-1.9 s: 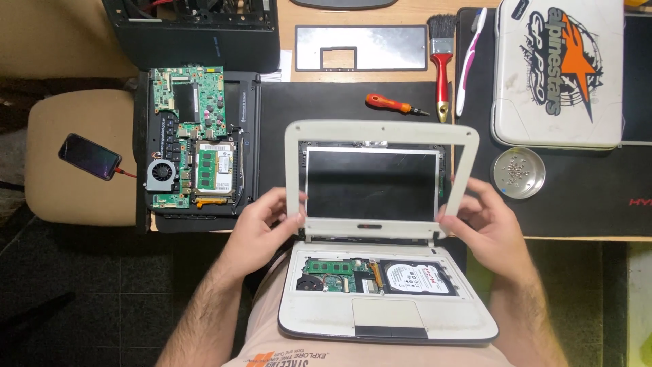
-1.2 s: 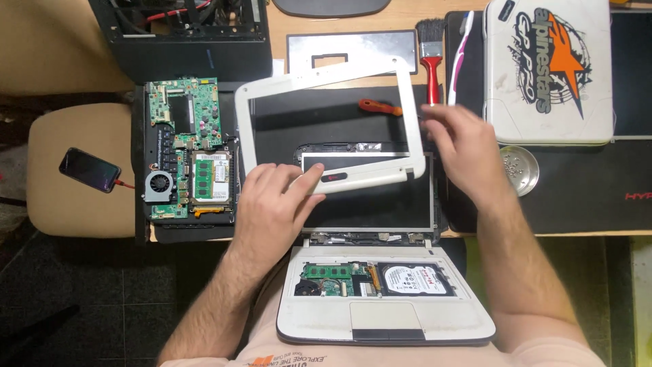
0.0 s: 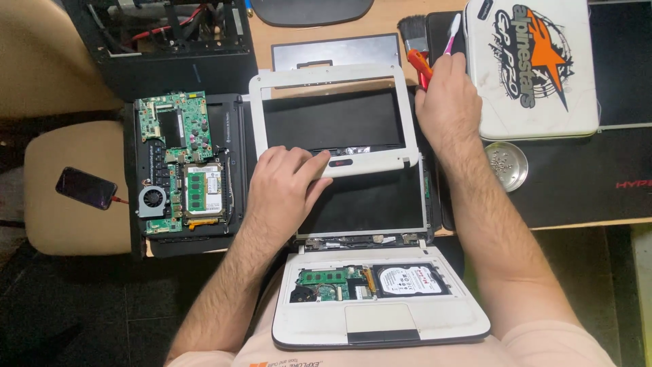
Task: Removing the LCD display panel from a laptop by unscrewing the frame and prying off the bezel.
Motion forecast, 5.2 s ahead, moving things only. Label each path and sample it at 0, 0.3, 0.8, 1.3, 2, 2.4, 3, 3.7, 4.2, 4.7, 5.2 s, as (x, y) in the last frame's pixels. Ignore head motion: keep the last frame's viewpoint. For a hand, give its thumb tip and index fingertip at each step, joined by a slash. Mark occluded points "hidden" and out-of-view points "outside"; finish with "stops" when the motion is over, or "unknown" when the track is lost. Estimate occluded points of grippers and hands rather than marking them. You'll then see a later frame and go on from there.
white plastic screen bezel: (334, 120) (339, 113) (343, 97) (343, 75) (338, 71) (334, 71) stops
orange and red screwdriver: (421, 65) (428, 62) (426, 72) (390, 105) (380, 110) (378, 108) (377, 108) (401, 102) (425, 113) (467, 187) (455, 141)
left hand: (328, 179)/(325, 157) (332, 167)/(331, 147) (338, 147)/(335, 128) (333, 124)/(331, 104) (348, 118)/(319, 81) (341, 119)/(319, 83) (336, 119)/(320, 84) (316, 186)/(301, 208) (302, 188)/(309, 188) (305, 194)/(302, 188) (323, 195)/(315, 177)
right hand: (423, 91)/(437, 76) (423, 86)/(440, 74) (424, 86)/(441, 80) (384, 127)/(395, 109) (378, 118)/(383, 109) (377, 118)/(382, 107) (377, 119)/(380, 109) (390, 105)/(393, 109) (399, 110)/(403, 112) (440, 177)/(453, 178) (440, 145)/(479, 124)

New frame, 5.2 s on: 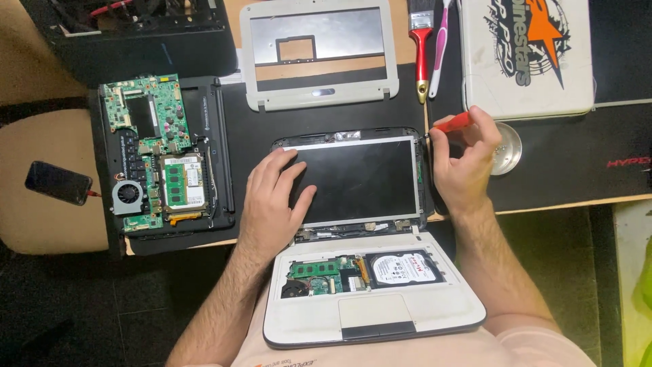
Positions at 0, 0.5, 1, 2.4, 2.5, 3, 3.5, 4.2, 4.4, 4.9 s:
orange and red screwdriver: (450, 124) (446, 124) (435, 135) (439, 128) (443, 125) (447, 125) (508, 131) (568, 135) (532, 128) (293, 198)
left hand: (313, 186)/(304, 167) (315, 187)/(305, 167) (314, 188)/(303, 166) (314, 188)/(303, 168) (314, 187)/(304, 167) (315, 189)/(304, 168) (313, 188)/(304, 166) (272, 190)/(285, 173) (270, 215)/(281, 176) (274, 231)/(276, 180)
right hand: (434, 129)/(475, 107) (428, 129)/(463, 106) (450, 133)/(442, 118) (462, 117)/(446, 114) (470, 111)/(444, 105) (445, 120)/(446, 109) (541, 123)/(531, 118) (550, 132)/(555, 135) (525, 118)/(520, 125) (291, 213)/(287, 186)

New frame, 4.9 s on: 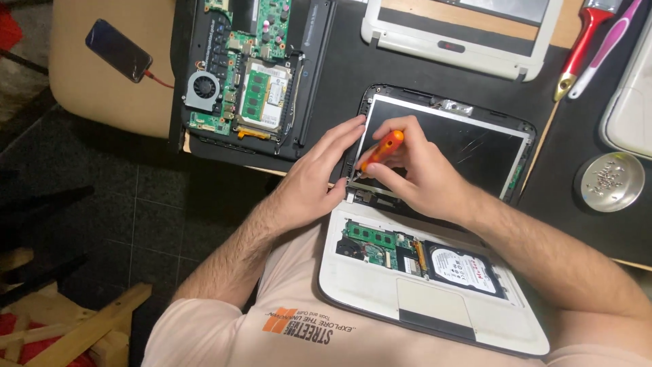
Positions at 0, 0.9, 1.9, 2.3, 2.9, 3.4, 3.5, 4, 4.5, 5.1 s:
orange and red screwdriver: (379, 153) (357, 166) (348, 184) (352, 188) (344, 179) (347, 173) (347, 166) (363, 158) (359, 161) (352, 174)
right hand: (370, 168)/(377, 138) (356, 177)/(351, 159) (341, 196)/(336, 172) (342, 207)/(340, 180) (349, 173)/(324, 178) (343, 181)/(334, 167) (351, 165)/(328, 166) (360, 165)/(345, 153) (355, 170)/(342, 160) (352, 179)/(339, 172)

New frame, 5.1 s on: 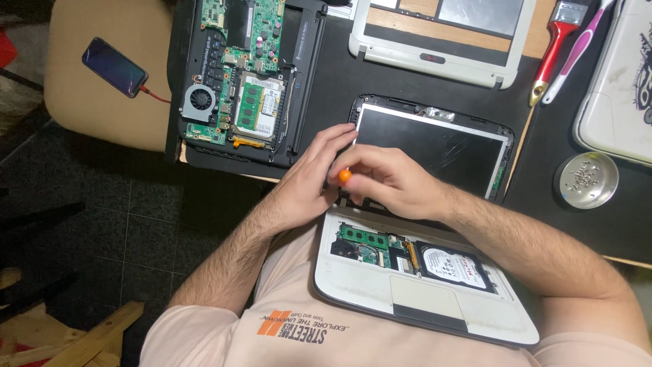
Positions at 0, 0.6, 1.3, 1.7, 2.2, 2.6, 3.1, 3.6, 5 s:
orange and red screwdriver: (344, 177) (358, 163) outside outside (532, 215) (529, 216) (514, 227) (518, 228) (523, 227)
left hand: (330, 187)/(358, 134) (331, 185)/(357, 130) (361, 162)/(366, 127) (364, 154)/(367, 133) (406, 193)/(420, 156) (437, 211)/(483, 162) stops
right hand: (345, 182)/(332, 175) (352, 169)/(340, 158) (649, 185)/outside outside (502, 214)/(531, 202) (498, 217)/(526, 207) (493, 217)/(500, 213) (517, 236)/(531, 221) (546, 239)/(534, 228)

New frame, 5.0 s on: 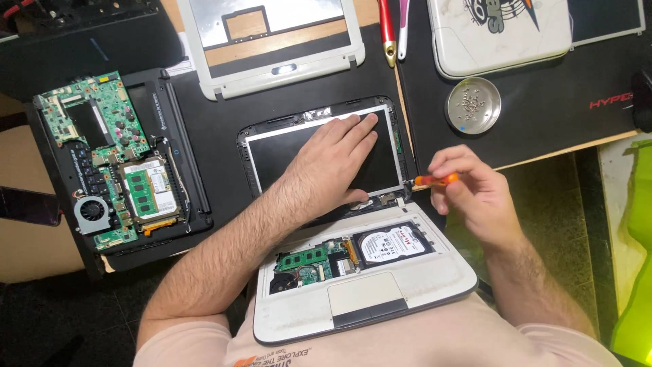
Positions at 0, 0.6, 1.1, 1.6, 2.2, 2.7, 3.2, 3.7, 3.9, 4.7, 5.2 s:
orange and red screwdriver: (432, 180) (431, 179) (435, 172) (437, 173) (433, 177) (434, 177) (449, 169) (546, 95) (546, 83) (227, 108) (228, 119)
left hand: (365, 198)/(372, 136) (365, 198)/(372, 136) (365, 198)/(372, 136) (364, 198)/(372, 136) (364, 198)/(372, 137) (364, 199)/(372, 137) (365, 199)/(372, 136) (344, 205)/(355, 154) (307, 191)/(305, 180) (242, 179)/(240, 167) (245, 178)/(244, 166)
right hand: (453, 182)/(442, 176) (434, 183)/(431, 165) (449, 175)/(437, 157) (450, 175)/(439, 158) (448, 181)/(433, 163) (454, 185)/(438, 158) (464, 171)/(458, 152) (521, 92)/(530, 92) (523, 85)/(532, 83) (226, 128)/(210, 82) (225, 139)/(212, 99)

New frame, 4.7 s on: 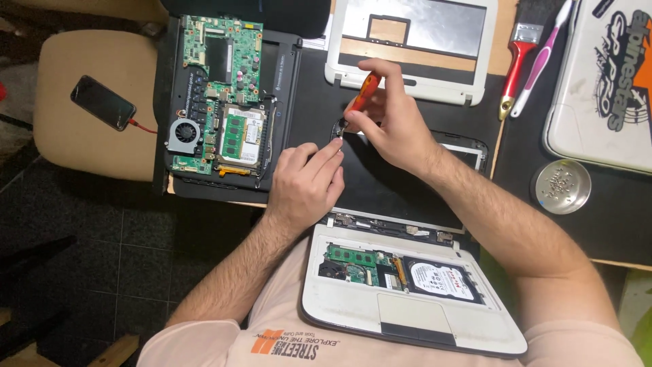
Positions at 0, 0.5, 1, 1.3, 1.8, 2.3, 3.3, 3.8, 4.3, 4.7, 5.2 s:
orange and red screwdriver: (361, 98) (353, 107) (334, 118) (335, 113) (337, 114) (341, 113) (347, 102) (353, 100) (353, 99) (354, 100) (349, 105)
right hand: (348, 114)/(360, 70) (339, 123)/(350, 85) (336, 122)/(317, 87) (332, 117)/(327, 109) (342, 102)/(324, 99) (330, 117)/(330, 107) (338, 108)/(338, 91) (349, 100)/(347, 83) (349, 101)/(348, 84) (350, 99)/(348, 83) (346, 104)/(337, 85)

